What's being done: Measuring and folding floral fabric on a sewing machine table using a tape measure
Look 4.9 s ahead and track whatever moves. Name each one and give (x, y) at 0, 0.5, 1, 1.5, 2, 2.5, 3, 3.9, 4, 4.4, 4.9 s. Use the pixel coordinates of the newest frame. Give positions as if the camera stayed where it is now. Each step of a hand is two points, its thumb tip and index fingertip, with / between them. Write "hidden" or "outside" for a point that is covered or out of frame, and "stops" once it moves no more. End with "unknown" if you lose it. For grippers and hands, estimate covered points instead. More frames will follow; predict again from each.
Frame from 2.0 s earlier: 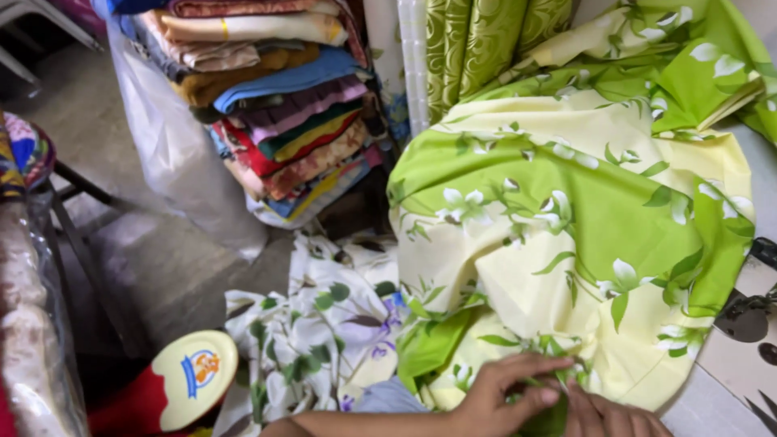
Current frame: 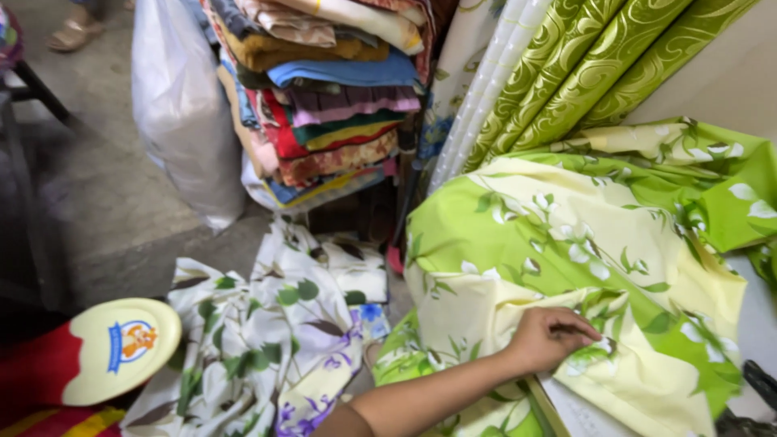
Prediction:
green and cream floral fabric: (577, 273) (564, 276) (556, 287) (598, 305) (592, 304) (587, 310) (582, 310) (592, 313) (587, 311) (589, 314) (596, 316)
left hand: (593, 339)/(598, 335) (561, 374)/(580, 353) (553, 394)/(581, 370) (577, 400)/(589, 378) (575, 386)/(580, 366) (571, 387)/(581, 362) (576, 376)/(569, 367) (582, 405)/(580, 401) (581, 403)/(580, 401) (596, 412)/(602, 392) (598, 409)/(607, 394)

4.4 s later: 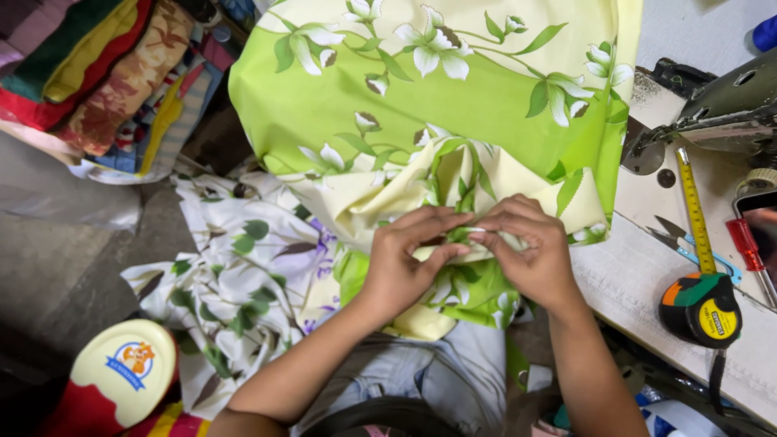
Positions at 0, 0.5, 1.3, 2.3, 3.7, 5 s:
green and cream floral fabric: (437, 131) (441, 131) (446, 131) (442, 127) (447, 124) (478, 76)
orange, green and black tape measure: (701, 310) (701, 310) (701, 310) (701, 310) (494, 352) (686, 347)
left hand: (472, 245)/(471, 221) (473, 241)/(475, 221) (470, 250)/(457, 230) (459, 245)/(466, 219) (485, 243)/(483, 204) (444, 209)/(445, 198)
right hand: (470, 234)/(473, 230) (470, 240)/(474, 231) (476, 227)/(484, 223) (573, 233)/(593, 225) (505, 362)/(501, 320) (670, 341)/(719, 325)

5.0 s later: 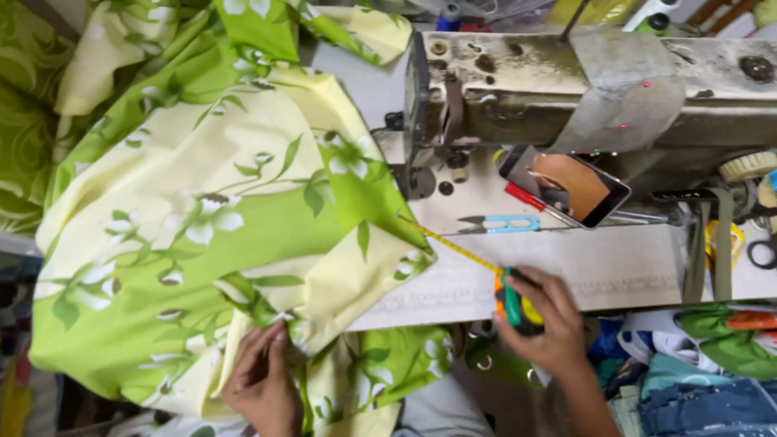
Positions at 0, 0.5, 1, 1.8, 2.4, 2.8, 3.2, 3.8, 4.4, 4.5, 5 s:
green and cream floral fabric: (231, 225) (239, 249) (229, 262) (231, 265) (226, 268) (228, 268) (226, 270) (234, 270) (275, 276) (296, 293) (286, 267)
orange, green and black tape measure: (520, 302) (553, 250) stops
left hand: (280, 333)/(273, 324) (291, 326)/(286, 316) (312, 346)/(301, 324) (328, 367)/(336, 349) (339, 350)/(330, 336) (344, 347)/(337, 338) (343, 354)/(340, 345) (351, 361)/(326, 355) (177, 401)/(169, 408) (195, 322)/(182, 321) (306, 333)/(287, 275)
right hand: (500, 309)/(510, 279) (595, 151)/(596, 125) (550, 283)/(537, 272) (349, 350)/(352, 351) (352, 351)/(356, 351) (349, 349)/(354, 345) (345, 350)/(364, 349) (376, 366)/(375, 358) outside outside (520, 405)/(527, 333)

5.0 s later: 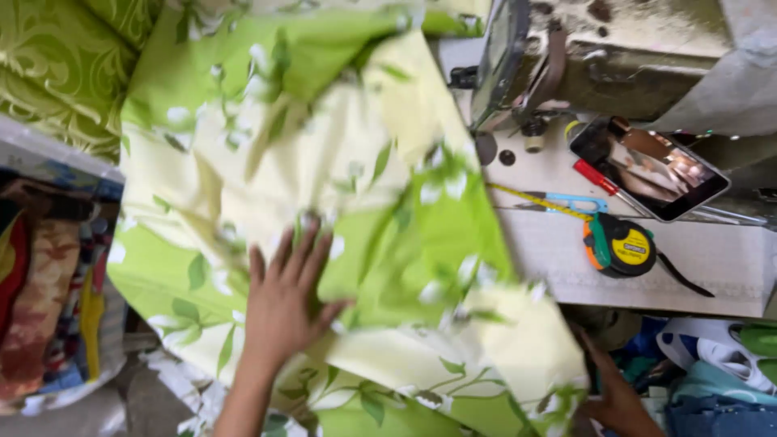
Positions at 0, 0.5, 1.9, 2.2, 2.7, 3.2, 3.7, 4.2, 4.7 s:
green and cream floral fabric: (328, 225) (302, 234) (369, 280) (369, 305) (324, 297) (317, 259) (317, 260) (340, 245) (349, 240)
orange, green and black tape measure: (620, 246) (620, 246) (620, 246) (620, 246) (620, 246) (620, 246) (639, 258) (624, 274) (618, 268)
left hand: (342, 293)/(330, 234) (434, 369)/(443, 365) (188, 258)/(98, 246) (212, 308)/(192, 285) (210, 241)/(210, 229) (465, 208)/(465, 191) (458, 231)/(459, 218) (453, 239)/(463, 220) (458, 229)/(463, 214)
right hand: (545, 395)/(564, 326) (585, 387)/(581, 381) (449, 291)/(454, 249) (420, 220)/(422, 186) (461, 240)/(482, 198) (477, 228)/(499, 192) (607, 255)/(627, 222) (608, 288)/(619, 243) (600, 279)/(616, 239)

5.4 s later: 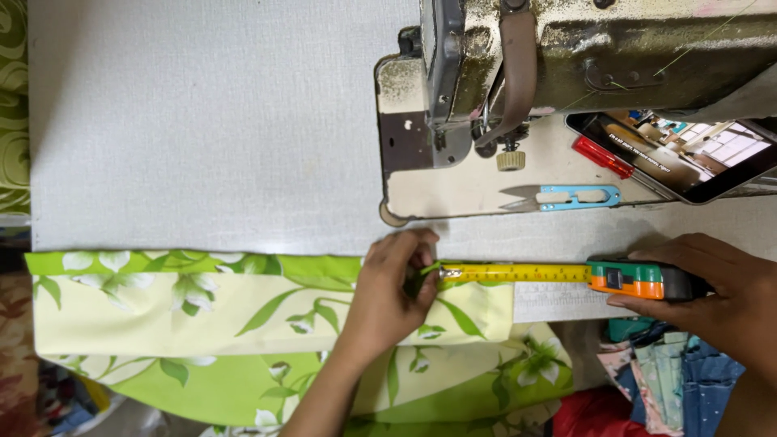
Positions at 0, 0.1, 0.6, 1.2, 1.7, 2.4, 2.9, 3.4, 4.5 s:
green and cream floral fabric: (285, 334) (285, 334) (287, 339) (286, 365) (275, 365) (282, 364) (283, 363) (279, 368) (292, 349)
orange, green and black tape measure: (643, 280) (642, 281) (692, 270) (614, 284) stops
left hand: (434, 277)/(437, 248) (434, 278)/(437, 247) (431, 278)/(434, 255) (453, 317)/(411, 285) (451, 335)/(410, 288) (456, 315)/(453, 310) (461, 315)/(436, 286) (454, 350)/(427, 335) (440, 403)/(445, 379)
right hand: (625, 312)/(642, 257) (623, 312)/(641, 256) (653, 287)/(697, 248) (549, 310)/(596, 284) (444, 339)/(462, 327) (444, 325)/(497, 311) (478, 300)/(525, 260) (460, 332)/(455, 326) (444, 279)/(454, 285)

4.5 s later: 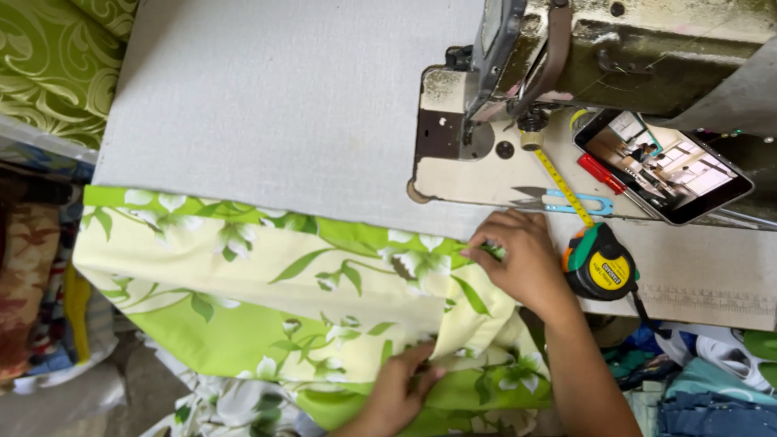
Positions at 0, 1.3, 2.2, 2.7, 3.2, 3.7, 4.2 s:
green and cream floral fabric: (310, 303) (297, 293) (293, 297) (296, 291) stops
orange, green and black tape measure: (601, 262) (601, 262) (670, 289) (609, 280) (617, 268) (620, 265) (618, 262)
left hand: (441, 366)/(447, 347) (445, 238)/(444, 182) (464, 294)/(468, 256) (463, 301)/(466, 261) (465, 296)/(471, 259) (463, 302)/(470, 260) (480, 302)/(469, 257)
right hand: (463, 251)/(470, 257) (475, 266)/(468, 241) (643, 303)/(684, 271) (607, 311)/(620, 263) (618, 297)/(625, 252) (623, 291)/(627, 246) (622, 289)/(626, 243)

